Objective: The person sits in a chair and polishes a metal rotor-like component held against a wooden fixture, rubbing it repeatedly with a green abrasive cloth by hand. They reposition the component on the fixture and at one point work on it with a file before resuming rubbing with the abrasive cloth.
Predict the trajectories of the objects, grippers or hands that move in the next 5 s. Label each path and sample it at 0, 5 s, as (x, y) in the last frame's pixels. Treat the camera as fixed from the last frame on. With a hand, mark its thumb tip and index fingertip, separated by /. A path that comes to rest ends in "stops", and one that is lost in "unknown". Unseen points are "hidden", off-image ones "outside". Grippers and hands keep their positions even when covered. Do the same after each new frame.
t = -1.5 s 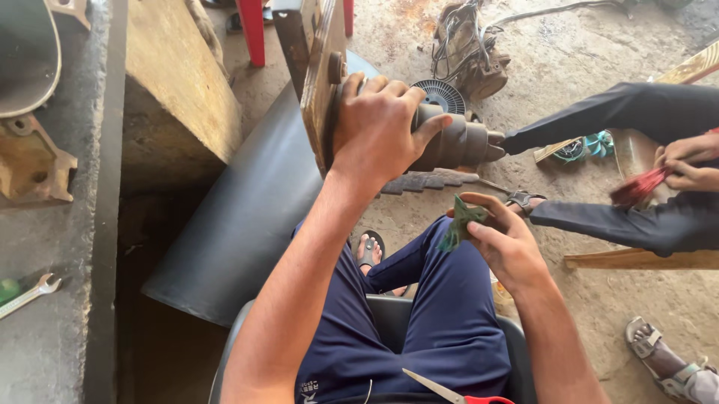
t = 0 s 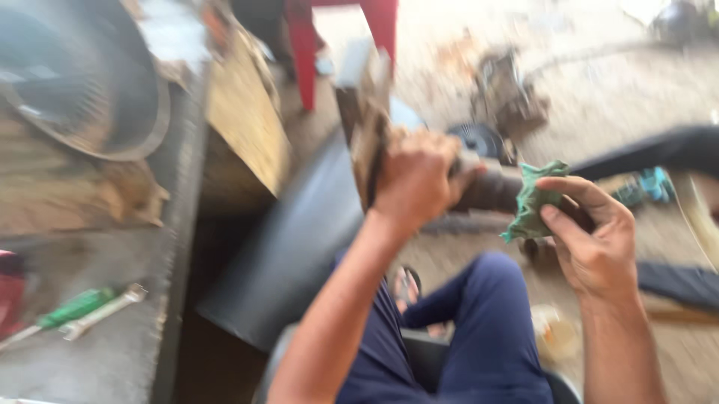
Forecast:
stepped metal cylinder with wooden plate: (449, 180) (425, 166)
left hand: (485, 168)/(456, 151) (447, 146)/(438, 136)

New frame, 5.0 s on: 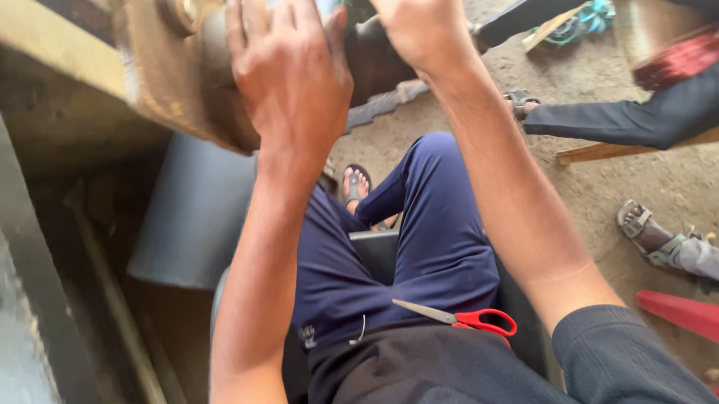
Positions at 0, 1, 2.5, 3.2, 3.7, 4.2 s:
green abrasive cloth: hidden (660, 63) (671, 62) outside outside outside
stepped metal cylinder with wooden plate: (309, 56) (304, 30) (301, 25) (368, 29) (382, 23) (380, 26)
left hand: (331, 17)/(316, 3) (294, 15)/(300, 4) (295, 10)/outside (433, 0)/outside outside outside

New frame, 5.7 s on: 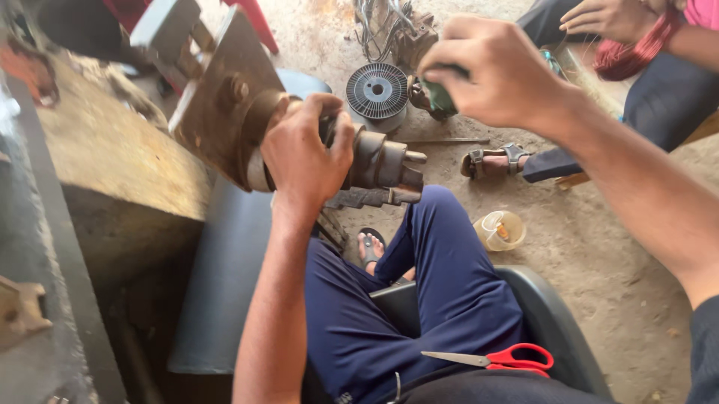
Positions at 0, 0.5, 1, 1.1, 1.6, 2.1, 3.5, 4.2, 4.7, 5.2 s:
green abrasive cloth: (440, 90) (442, 142) (552, 138) (581, 157) (463, 167) (437, 154) (395, 128) (419, 99) (417, 99) (430, 138)
stepped metal cylinder with wooden plate: (320, 148) (314, 156) (313, 155) (310, 154) (304, 141) (309, 137) (308, 164) (318, 156) (324, 160) (314, 166)
left hand: (348, 114)/(335, 101) (325, 111)/(305, 100) (325, 113)/(322, 114) (320, 112)/(318, 115) (386, 127)/(333, 95) (355, 161)/(347, 99) (334, 168)/(359, 125) (362, 167)/(413, 131) (378, 173)/(420, 136) (361, 174)/(405, 140)
right hand: (430, 77)/(424, 72) (434, 121)/(423, 118) (555, 112)/(545, 115) (581, 129)/(567, 131) (456, 151)/(447, 147) (432, 137)/(427, 131) (390, 116)/(383, 113) (423, 74)/(421, 78) (421, 84)/(422, 82) (433, 125)/(425, 118)

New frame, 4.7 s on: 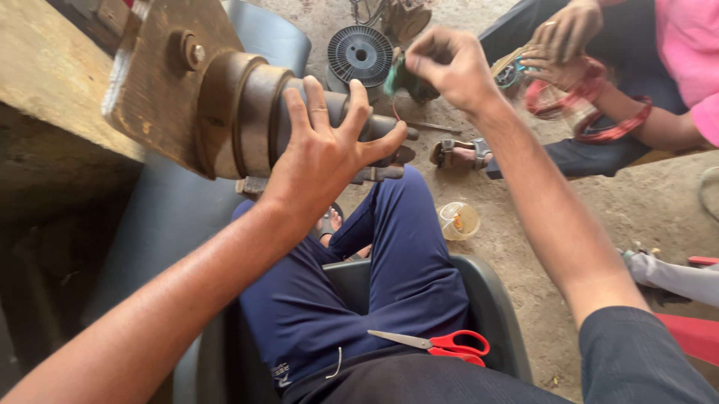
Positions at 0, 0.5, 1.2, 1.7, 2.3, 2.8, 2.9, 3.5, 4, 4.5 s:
green abrasive cloth: (404, 76) (411, 120) (415, 114) (418, 112) (402, 131) (369, 148) (366, 151) (365, 152) (372, 163) (378, 157)
stepped metal cylinder with wooden plate: (298, 121) (285, 126) (281, 127) (262, 126) (258, 127) (254, 117) (250, 112) (264, 109) stops
left hand: (354, 146)/(404, 115) (335, 144)/(388, 117) (327, 145)/(381, 111) (312, 137)/(368, 100) (313, 137)/(361, 99) (306, 131)/(333, 75) (304, 122)/(331, 66) (311, 122)/(362, 76) (310, 118)/(356, 69) (312, 116)/(326, 64)
right hand: (411, 61)/(413, 59) (416, 107)/(409, 98) (430, 100)/(423, 99) (445, 94)/(428, 109) (408, 127)/(405, 119) (375, 137)/(371, 136) (368, 142)/(361, 139) (372, 140)/(364, 132) (378, 162)/(372, 162) (389, 155)/(379, 152)

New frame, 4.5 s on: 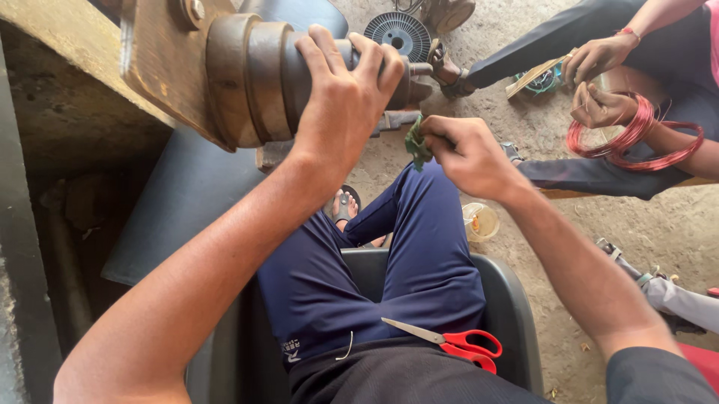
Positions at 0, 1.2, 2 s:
green abrasive cloth: (418, 143) (412, 166) hidden
left hand: (355, 93)/(379, 38) (348, 102)/(414, 53) (356, 115)/(419, 75)
right hand: (430, 142)/(420, 137) (423, 166)/(412, 156) (415, 137)/(405, 131)

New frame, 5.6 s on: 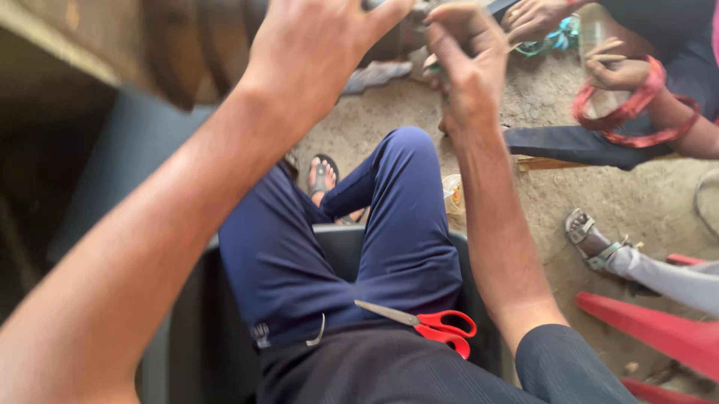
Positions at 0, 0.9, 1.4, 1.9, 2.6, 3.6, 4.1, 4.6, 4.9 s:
green abrasive cloth: (434, 70) (445, 65) (349, 130) hidden hidden hidden hidden hidden hidden
stepped metal cylinder with wooden plate: hidden (279, 24) (277, 13) (275, 0) outside outside outside outside outside
right hand: (430, 28)/(434, 20) outside (361, 103)/(353, 71) (342, 57)/(362, 37) (328, 56)/(337, 34) (359, 41)/(362, 30) (378, 20)/(379, 9) (336, 25)/(344, 30) (334, 25)/(341, 16)

